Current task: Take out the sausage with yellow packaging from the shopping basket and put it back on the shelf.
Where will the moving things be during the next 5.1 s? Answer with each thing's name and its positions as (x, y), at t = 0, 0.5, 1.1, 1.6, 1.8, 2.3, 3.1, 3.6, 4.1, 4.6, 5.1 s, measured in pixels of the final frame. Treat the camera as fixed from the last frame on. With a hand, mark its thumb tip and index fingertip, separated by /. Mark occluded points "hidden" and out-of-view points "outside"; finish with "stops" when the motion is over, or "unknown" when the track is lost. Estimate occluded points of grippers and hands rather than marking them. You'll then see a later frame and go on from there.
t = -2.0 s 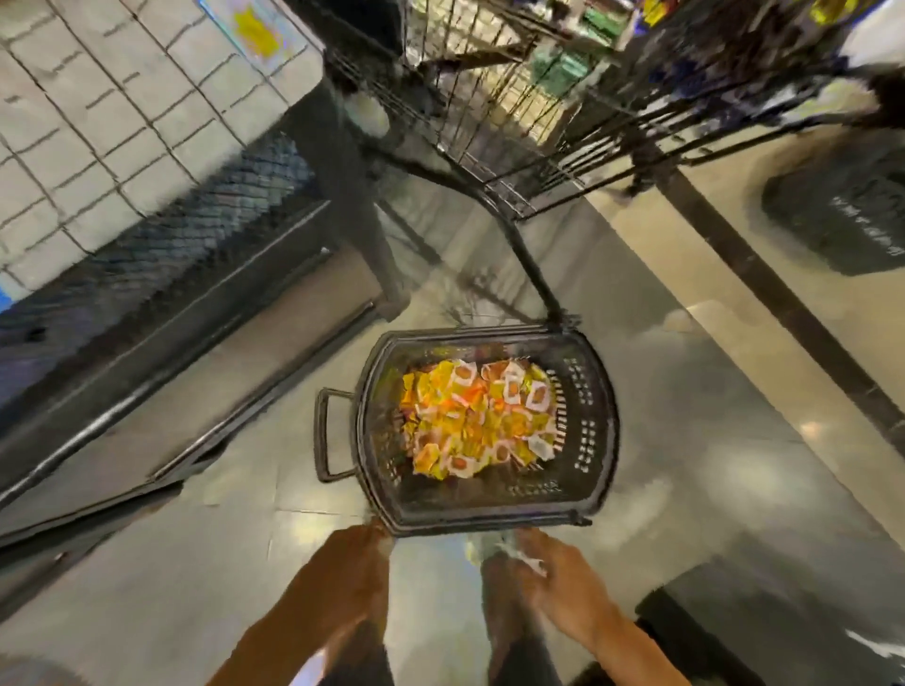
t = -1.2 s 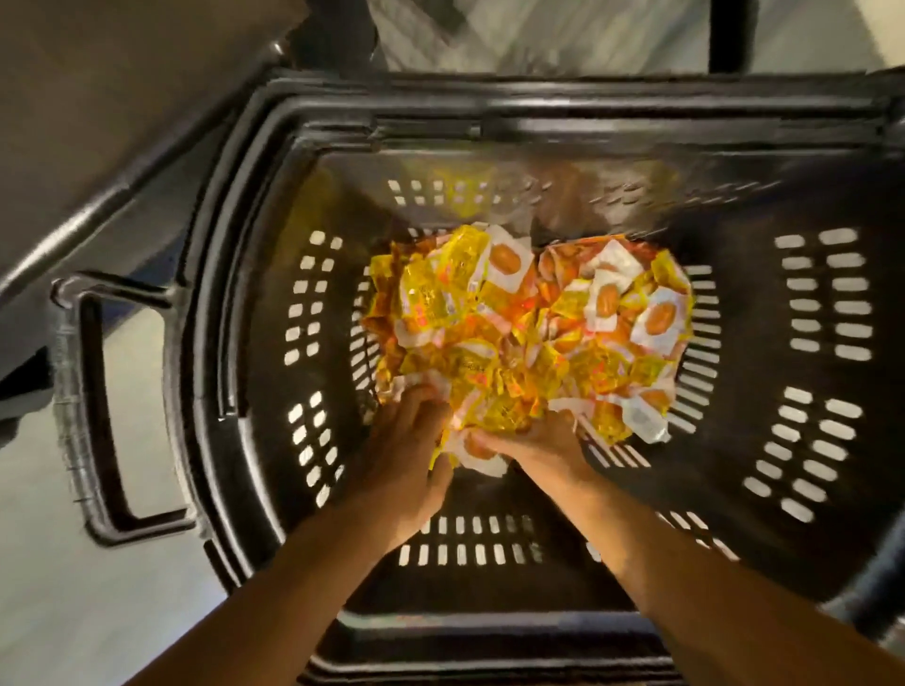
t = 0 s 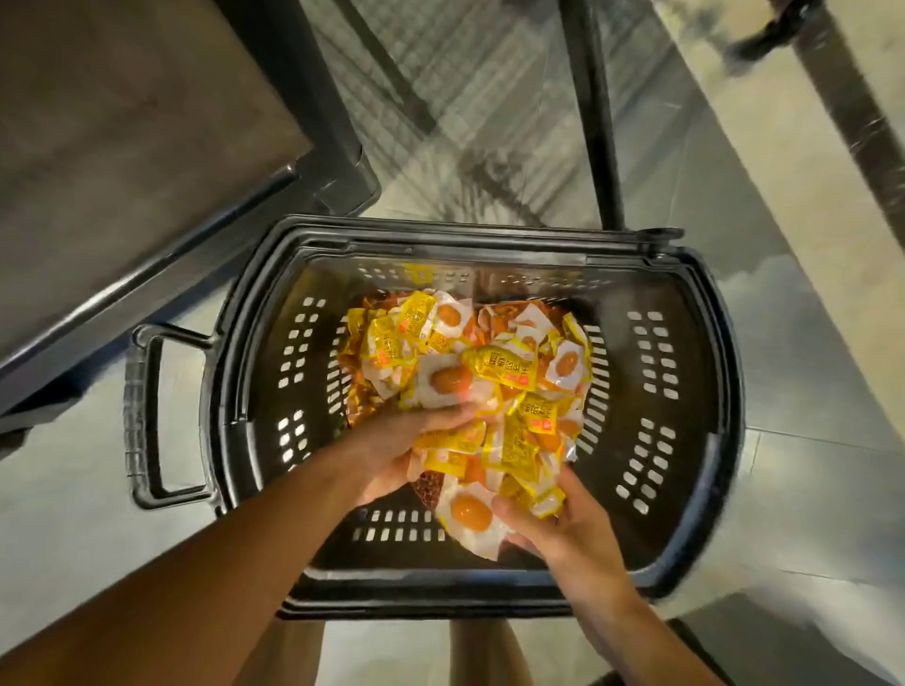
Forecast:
net bag of yellow sausage packets: (488, 438) (418, 418) (423, 419) (428, 419) (427, 418) (426, 422) (273, 527) hidden hidden hidden hidden
net bag of yellow sausage packets: (540, 339) (537, 352) (522, 353) (516, 356) (518, 354) (521, 361) (646, 439) hidden hidden hidden hidden
left hand: (483, 419)/(471, 395) (418, 421)/(408, 379) (434, 411)/(414, 372) (438, 413)/(413, 369) (438, 412)/(416, 367) (435, 416)/(416, 373) (228, 607)/(212, 473) unknown
right hand: (491, 505)/(512, 453) (547, 376)/(592, 346) (527, 359)/(551, 342) (495, 393)/(517, 374) (492, 337)/(523, 342) (522, 354)/(550, 336) (690, 586)/(677, 495) unknown

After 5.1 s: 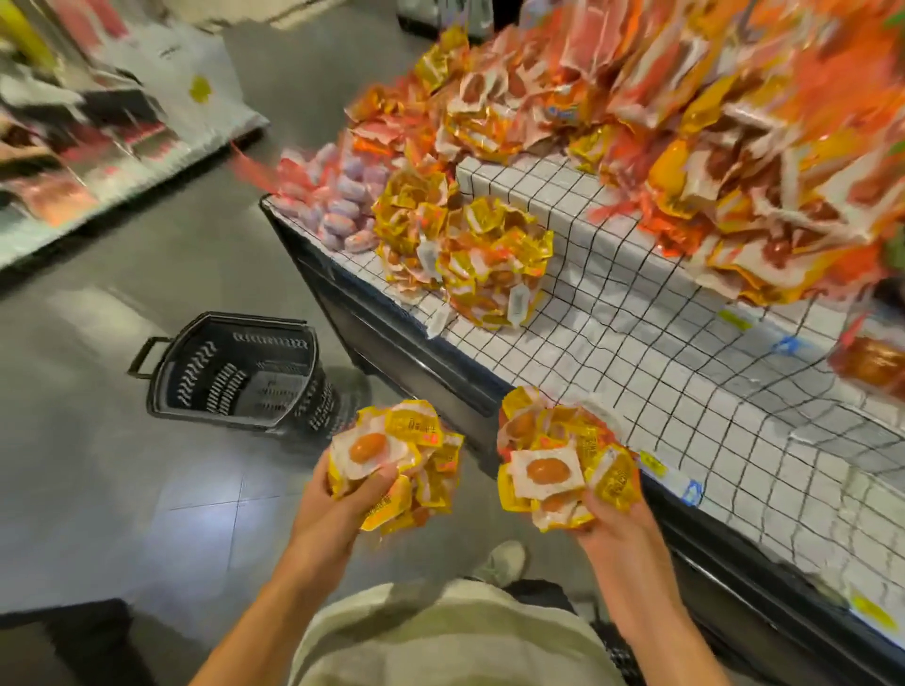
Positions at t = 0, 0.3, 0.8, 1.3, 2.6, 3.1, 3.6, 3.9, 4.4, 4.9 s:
net bag of yellow sausage packets: (396, 464) (445, 374) (555, 309) (569, 325) hidden hidden hidden hidden hidden hidden
net bag of yellow sausage packets: (566, 460) (585, 389) (681, 426) (663, 444) (580, 339) (573, 339) (573, 339) (573, 339) hidden hidden
left hand: (393, 470)/(377, 434) (438, 381)/(426, 355) (552, 306)/(547, 289) (552, 336)/(547, 316) (566, 341)/(590, 308) (543, 350)/(573, 330) (572, 619)/(607, 596) outside outside outside
right hand: (582, 485)/(584, 446) (608, 395)/(610, 365) (675, 420)/(697, 395) (654, 434)/(672, 422) (582, 348)/(613, 315) (577, 440)/(610, 417) outside outside outside outside

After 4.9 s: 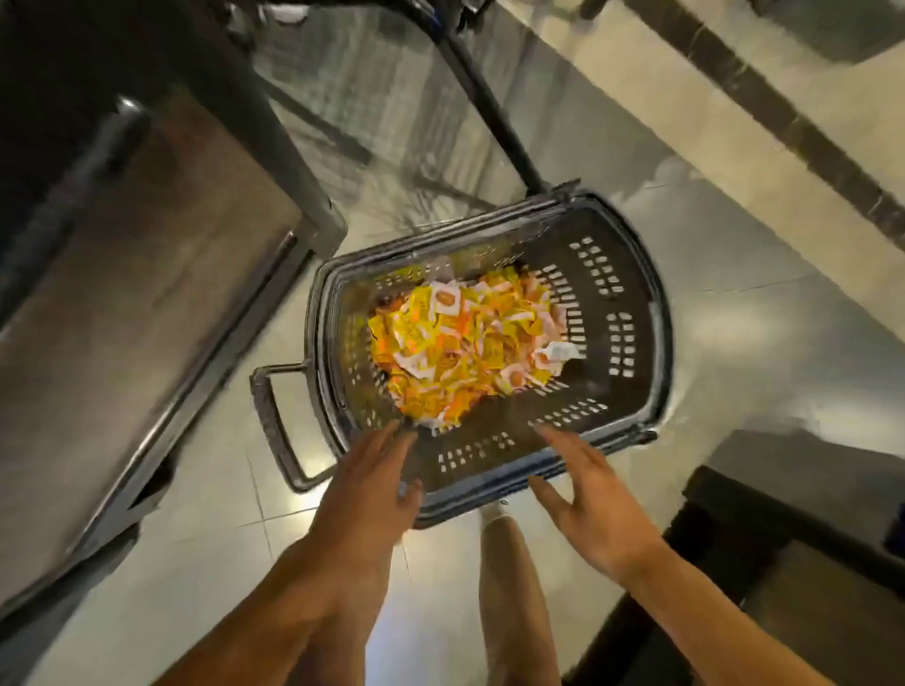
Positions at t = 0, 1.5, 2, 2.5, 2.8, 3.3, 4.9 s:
net bag of yellow sausage packets: (428, 325) (460, 364) (474, 386) (507, 351) (503, 351) (513, 362) hidden
left hand: (422, 473)/(416, 419) (448, 365)/(456, 345) (475, 365)/(478, 356) (437, 347)/(390, 315) (440, 347)/(387, 309) (412, 355)/(397, 339) unknown
right hand: (533, 482)/(537, 427) (507, 324)/(492, 332) (491, 348)/(462, 367) (512, 335)/(511, 328) (504, 337)/(521, 324) (520, 366)/(529, 335) unknown

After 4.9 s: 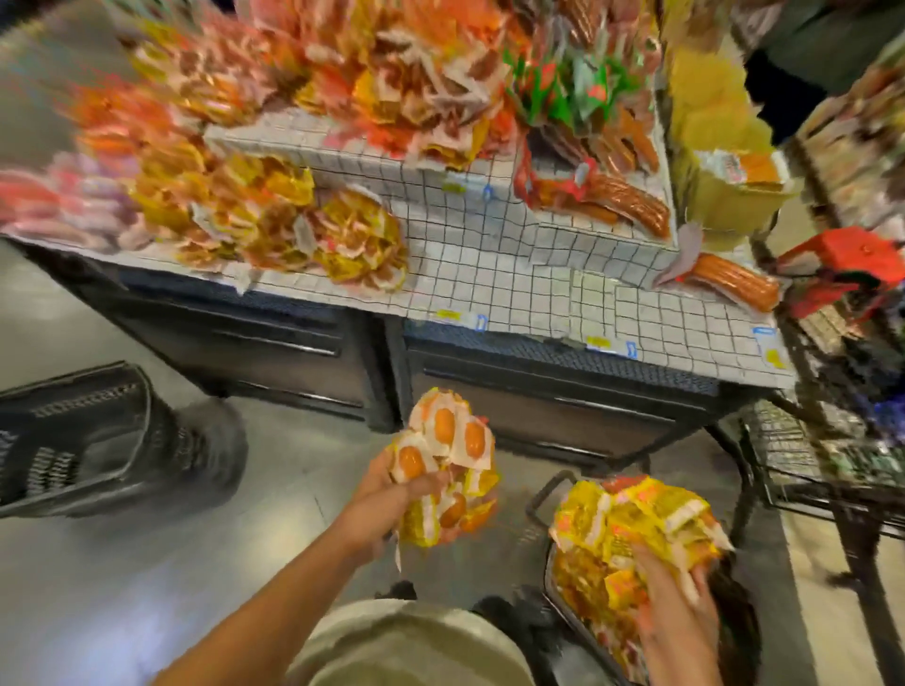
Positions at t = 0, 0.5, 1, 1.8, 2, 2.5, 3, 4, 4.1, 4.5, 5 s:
net bag of yellow sausage packets: (636, 535) (447, 420) (365, 246) (355, 226) (355, 226) (355, 226) (355, 226) (355, 226) (355, 226) (355, 226) hidden
net bag of yellow sausage packets: (443, 470) (201, 399) (189, 259) (229, 212) (278, 230) (396, 205) (436, 272) (448, 281) stops
left hand: (459, 482)/(445, 451) (231, 416)/(223, 398) (206, 284)/(188, 267) (227, 215)/(224, 222) (259, 221)/(268, 223) (366, 166)/(369, 148) (383, 227)/(391, 193) (330, 322)/(352, 304) (344, 362)/(367, 339) (422, 459)/(448, 433) (562, 578)/(588, 559)
right hand: (635, 551)/(671, 527) (421, 412)/(444, 391) (340, 207)/(364, 200) (343, 219)/(371, 203) (306, 216)/(354, 222) (409, 192)/(433, 203) (429, 266)/(459, 249) (395, 383)/(420, 364) (392, 417)/(415, 387) (479, 567)/(520, 548) outside

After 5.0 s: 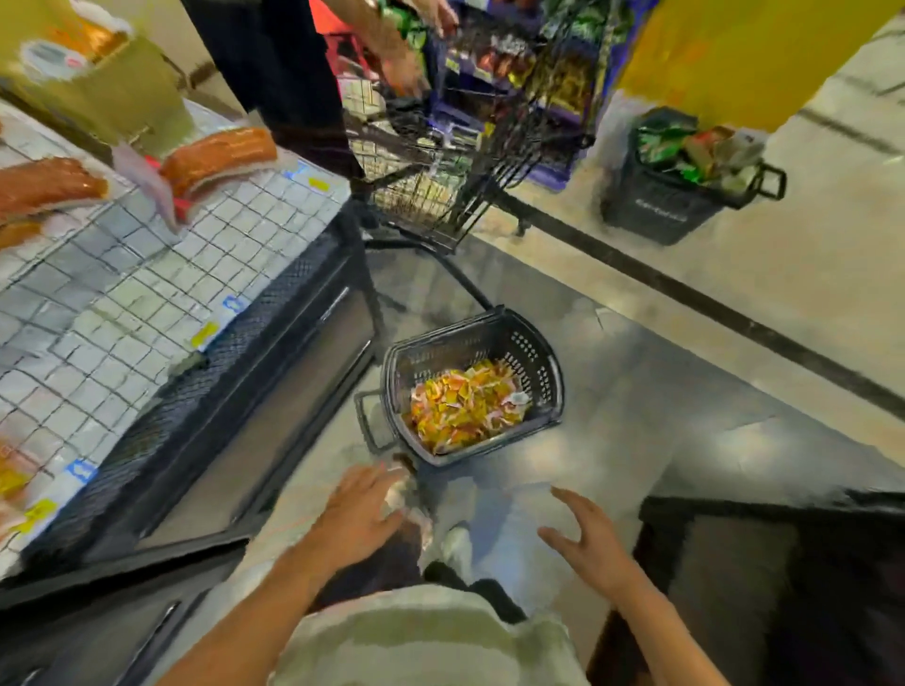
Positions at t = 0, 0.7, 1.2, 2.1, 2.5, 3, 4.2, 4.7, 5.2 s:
net bag of yellow sausage packets: hidden (493, 389) (493, 389) (494, 397) (464, 399) (451, 404) (442, 410) stops
net bag of yellow sausage packets: hidden hidden hidden hidden (487, 366) (487, 366) (498, 395) (497, 399) (495, 384)
left hand: (400, 510)/(399, 468) (437, 422)/(429, 409) (463, 436)/(452, 418) (455, 427)/(453, 417) (449, 377)/(460, 400) (456, 398)/(444, 401) (448, 396)/(429, 399) (454, 401)/(433, 396) (438, 398)/(431, 400)
right hand: (542, 533)/(554, 494) (521, 401)/(522, 383) (498, 402)/(503, 392) (498, 395)/(498, 392) (480, 401)/(477, 391) (472, 400)/(474, 394) (490, 391)/(511, 373) (488, 394)/(503, 392) (509, 379)/(505, 387)

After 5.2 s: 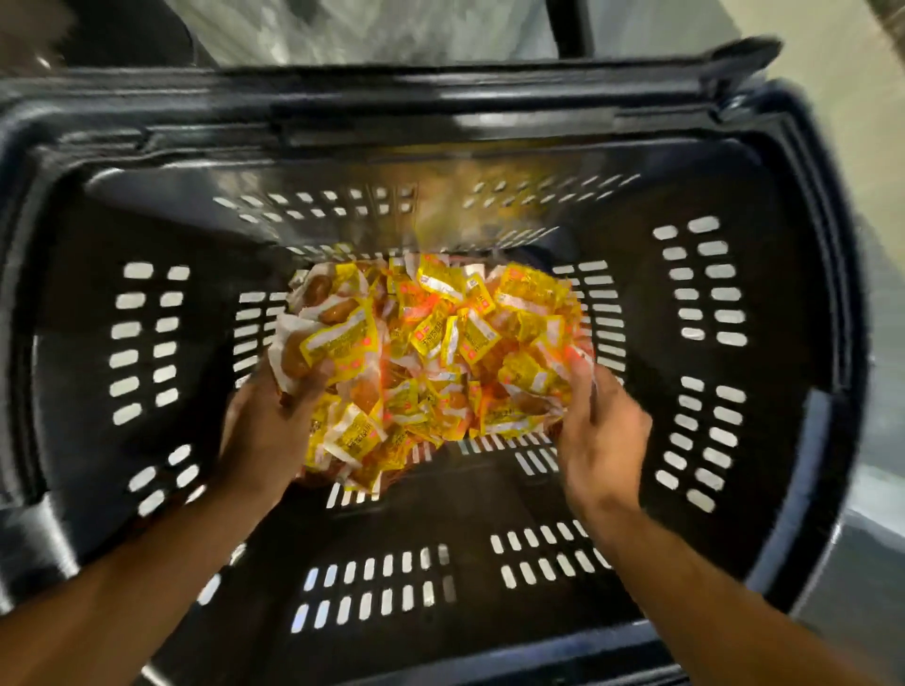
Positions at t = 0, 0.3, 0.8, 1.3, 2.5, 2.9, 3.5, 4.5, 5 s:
net bag of yellow sausage packets: (337, 393) (351, 401) (347, 389) (366, 381) hidden hidden hidden hidden hidden
net bag of yellow sausage packets: (530, 354) (561, 362) (510, 351) (498, 348) hidden hidden hidden hidden hidden
left hand: (327, 362)/(315, 349) (332, 386)/(315, 360) (338, 363)/(334, 364) (364, 355)/(352, 335) unknown
right hand: (585, 358)/(558, 368) (617, 422)/(578, 449) (511, 395)/(538, 392) (465, 369)/(559, 291) unknown

